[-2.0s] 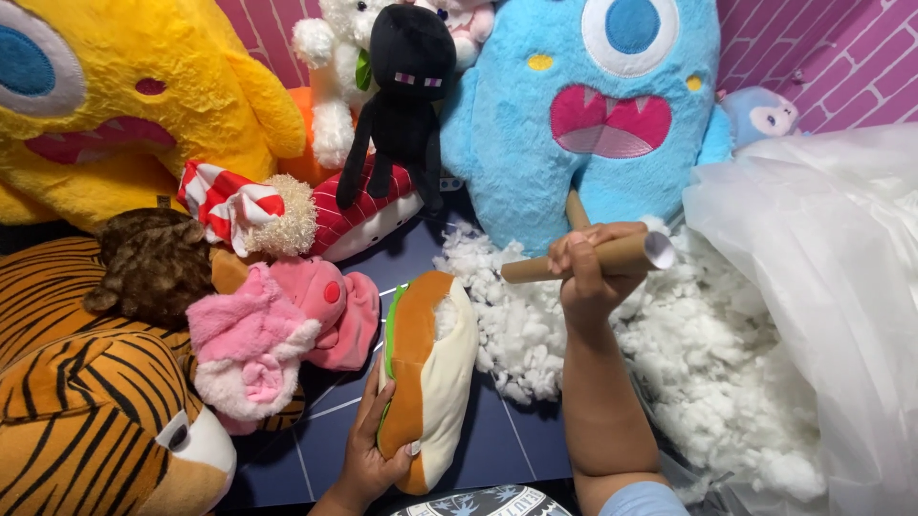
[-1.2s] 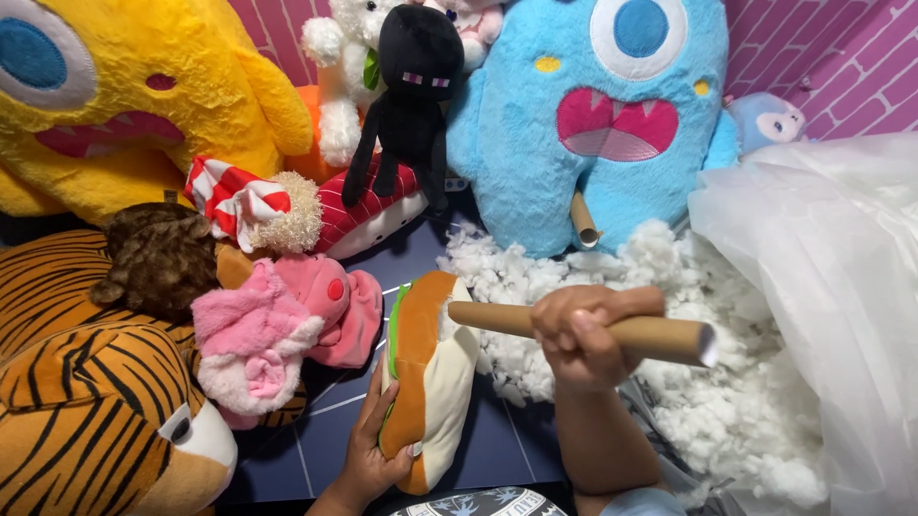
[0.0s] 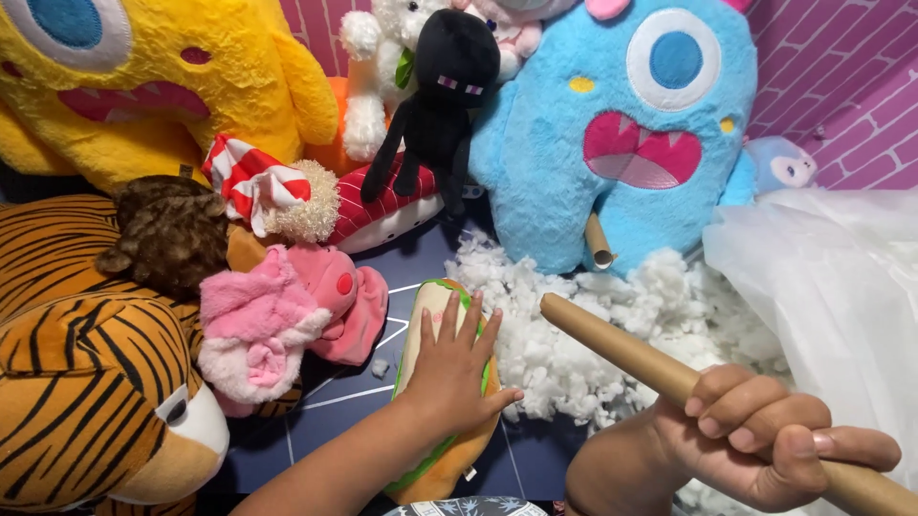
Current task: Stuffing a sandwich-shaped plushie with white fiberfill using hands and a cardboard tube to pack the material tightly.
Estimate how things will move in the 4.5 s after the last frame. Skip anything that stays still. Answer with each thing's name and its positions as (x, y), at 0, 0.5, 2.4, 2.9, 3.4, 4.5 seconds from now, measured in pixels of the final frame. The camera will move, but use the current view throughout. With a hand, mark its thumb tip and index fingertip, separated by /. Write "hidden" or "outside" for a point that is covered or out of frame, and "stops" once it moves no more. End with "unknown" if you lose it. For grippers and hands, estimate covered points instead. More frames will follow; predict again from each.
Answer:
brown cardboard tube: (710, 397) (719, 401) (466, 388) (612, 325) (380, 337) (631, 321)
left hand: (524, 396)/(501, 312) (540, 409)/(516, 320) unknown
right hand: (805, 428)/(812, 443) (775, 401)/(795, 422) (414, 365)/(402, 343) (588, 287)/(613, 235) (370, 326)/(387, 283) (613, 306)/(663, 251)

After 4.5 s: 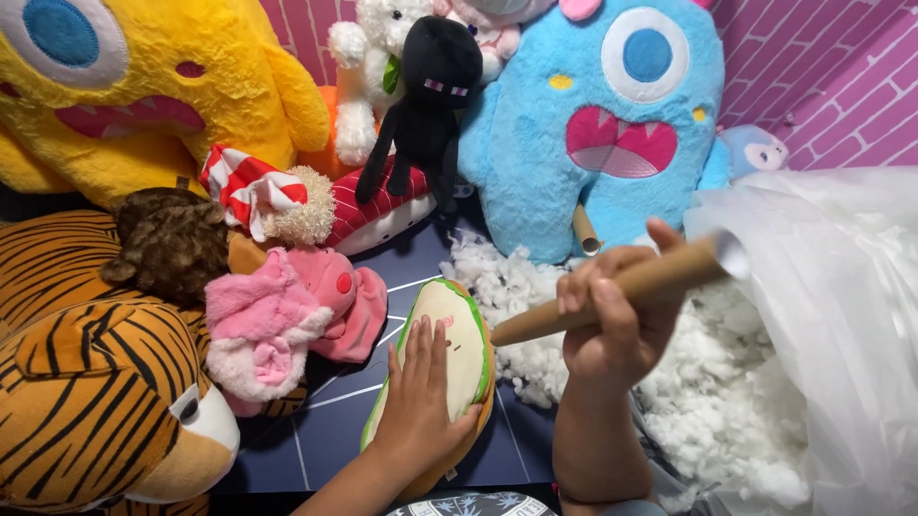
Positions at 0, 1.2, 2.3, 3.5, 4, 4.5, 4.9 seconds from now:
sandwich-shaped plushie: (438, 380) (421, 378) (432, 372) (439, 370) (434, 379) (436, 375) (421, 370)
brown cardboard tube: (610, 294) (458, 284) (544, 417) (588, 383) (448, 355) (474, 310) (517, 295)
left hand: (478, 405)/(446, 326) (438, 416)/(393, 343) (451, 426)/(417, 351) (462, 440)/(416, 352) (457, 432)/(418, 358) (450, 440)/(423, 371) (413, 438)/(381, 364)
right hand: (592, 281)/(635, 227) (444, 262)/(452, 273) (511, 391)/(520, 395) (606, 384)/(633, 331) (420, 350)/(407, 295) (448, 287)/(451, 247) (523, 249)/(540, 208)

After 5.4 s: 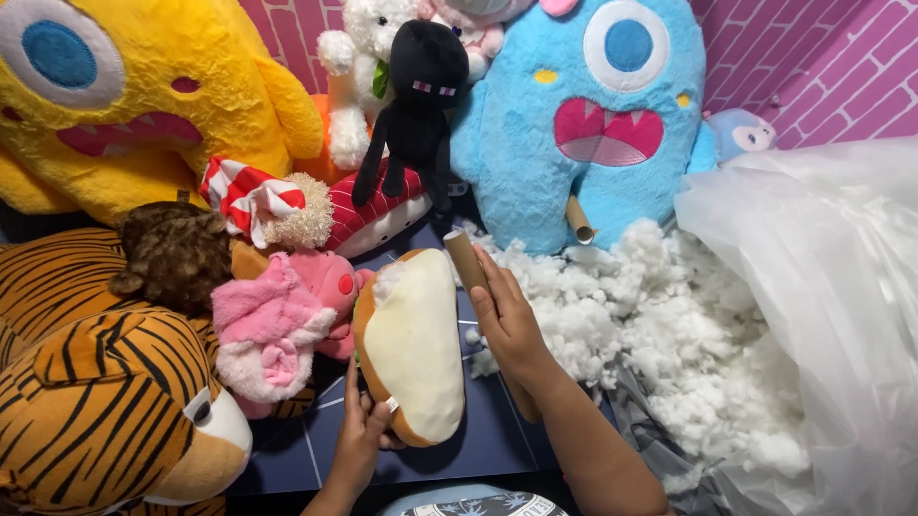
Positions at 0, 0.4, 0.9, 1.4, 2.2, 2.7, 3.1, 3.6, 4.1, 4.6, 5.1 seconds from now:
sandwich-shaped plushie: (410, 347) (424, 369) (436, 394) (425, 356) (424, 367) (422, 365) (423, 370) stops
brown cardboard tube: (492, 327) (611, 285) (460, 273) (593, 310) (468, 293) (503, 320) (535, 347) (518, 362) (518, 351) (510, 360) (517, 364)
left hand: (384, 400)/(357, 361) (388, 417)/(368, 363) (405, 435)/(389, 371) (412, 376)/(391, 310) (454, 357)/(438, 300) (466, 390)/(437, 311) (464, 385)/(437, 317) stops
right hand: (477, 289)/(479, 245) (659, 273)/(661, 231) (443, 251)/(454, 262) (618, 296)/(615, 293) (451, 285)/(459, 298) (494, 308)/(503, 312) (531, 340)/(546, 340) (510, 358)/(520, 359) (513, 340)/(525, 345) (493, 349)/(503, 351) (497, 350)/(511, 356)

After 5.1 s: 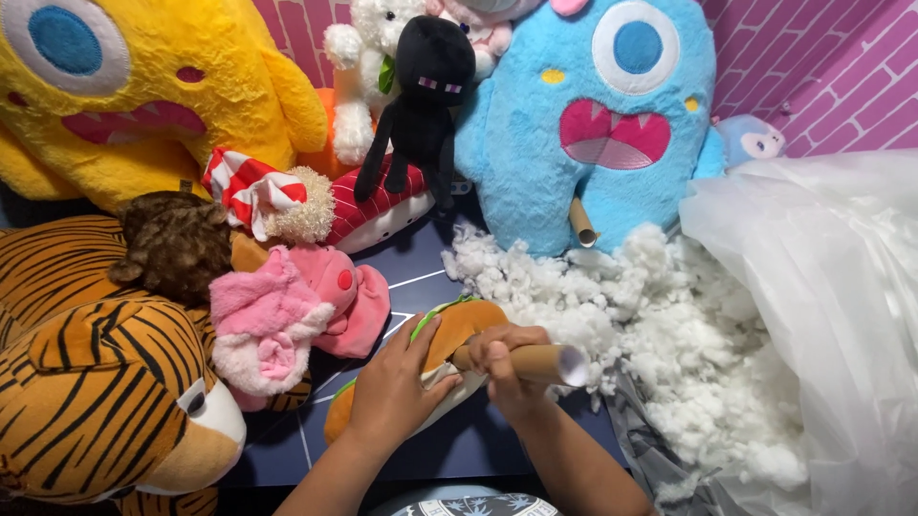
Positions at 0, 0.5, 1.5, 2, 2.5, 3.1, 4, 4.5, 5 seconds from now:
sandwich-shaped plushie: (422, 370) (421, 367) (408, 348) (422, 349) (426, 352) (434, 347) (418, 356) stops
brown cardboard tube: (514, 361) (538, 353) (519, 345) (458, 322) (483, 302) (431, 388) (468, 310) (502, 289) (455, 359)
left hand: (457, 378)/(434, 317) (454, 373)/(429, 315) (441, 420)/(445, 371) (432, 388)/(407, 337) (419, 402)/(402, 357) (399, 411)/(383, 413) (400, 407)/(381, 414) (404, 441)/(375, 389) (371, 393)/(367, 378)
right hand: (494, 346)/(507, 353) (525, 340)/(535, 345) (515, 346)/(512, 304) (420, 309)/(427, 278) (454, 264)/(468, 252) (385, 378)/(371, 345) (431, 282)/(440, 255) (486, 239)/(492, 222) (412, 348)/(414, 297)

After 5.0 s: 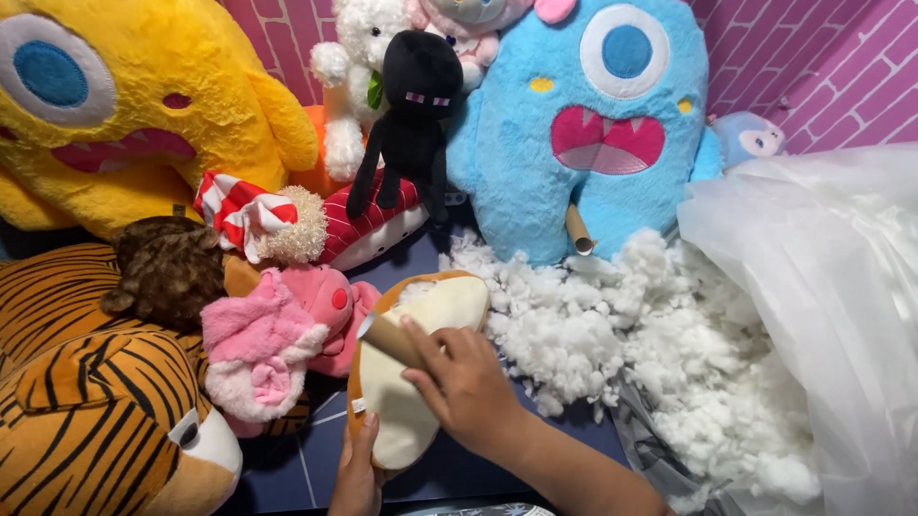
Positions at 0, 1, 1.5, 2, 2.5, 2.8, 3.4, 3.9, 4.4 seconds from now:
sandwich-shaped plushie: (413, 373) (413, 367) (412, 369) (406, 364) (406, 366) (408, 366) (418, 385) (411, 400) (412, 399)
brown cardboard tube: (452, 384) (459, 327) (477, 336) (484, 311) (485, 320) (466, 352) (576, 300) (438, 299) (454, 295)
left hand: (371, 416)/(367, 400) (378, 422)/(367, 400) (405, 439)/(358, 397) (398, 437)/(359, 398) (400, 436)/(362, 398) (400, 436)/(362, 398) (408, 471)/(357, 405) (401, 479)/(357, 410) (403, 483)/(361, 413)
right hand: (407, 375)/(407, 322) (421, 302)/(429, 271) (427, 313)/(432, 283) (452, 287)/(457, 253) (444, 292)/(446, 257) (425, 336)/(407, 299) (571, 270)/(573, 279) (413, 286)/(422, 293) (432, 285)/(441, 293)

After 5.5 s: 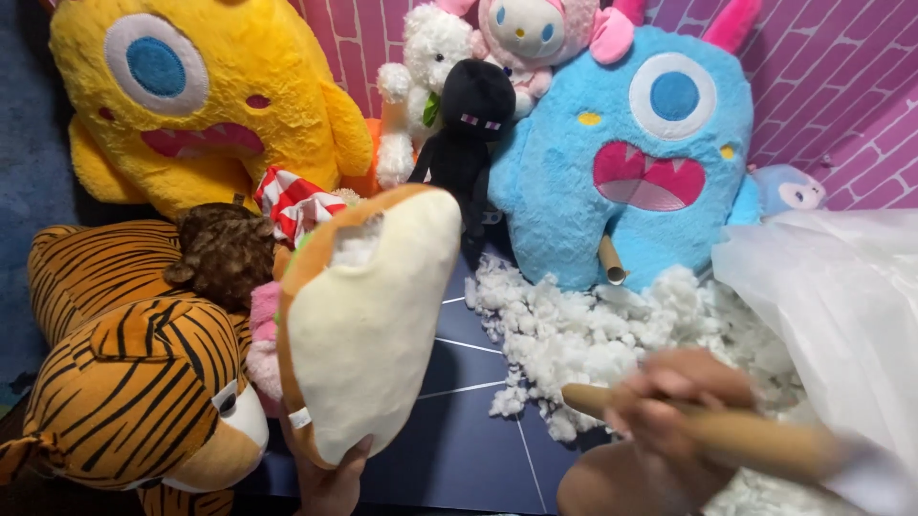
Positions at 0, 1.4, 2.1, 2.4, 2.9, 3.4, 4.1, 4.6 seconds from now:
sandwich-shaped plushie: (366, 322) (392, 442) (416, 415) (425, 411) (438, 361) (435, 375) (429, 363) (424, 368)
brown cardboard tube: (710, 433) (453, 314) (510, 319) (486, 323) (557, 299) (602, 332) (605, 283) (539, 308)
left hand: (371, 439)/(285, 393) (347, 459)/(355, 448) (350, 422)/(366, 419) (427, 402)/(402, 339) (433, 329)/(437, 272) (411, 311)/(443, 280) (422, 302)/(446, 292) (424, 303)/(445, 304)
right hand: (651, 435)/(673, 405) (434, 318)/(430, 284) (488, 321)/(471, 306) (475, 334)/(470, 330) (521, 300)/(530, 276) (549, 315)/(561, 283) (576, 276)/(586, 259) (499, 301)/(503, 285)

